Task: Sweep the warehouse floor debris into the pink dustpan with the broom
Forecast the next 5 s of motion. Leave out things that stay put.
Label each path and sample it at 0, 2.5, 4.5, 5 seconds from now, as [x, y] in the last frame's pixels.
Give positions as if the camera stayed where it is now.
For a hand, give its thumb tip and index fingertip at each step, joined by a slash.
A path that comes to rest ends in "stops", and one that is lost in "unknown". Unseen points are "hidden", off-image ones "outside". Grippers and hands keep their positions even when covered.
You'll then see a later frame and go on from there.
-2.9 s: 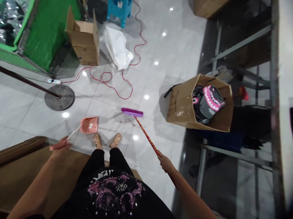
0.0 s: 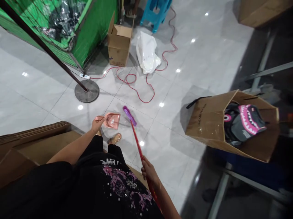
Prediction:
purple broom with red handle: [136, 137] [11, 83] outside outside
pink long-handled dustpan: [112, 120] outside outside outside
left hand: [106, 118]/[104, 118] outside outside outside
right hand: [142, 159]/[142, 155] [26, 82]/[34, 84] outside outside

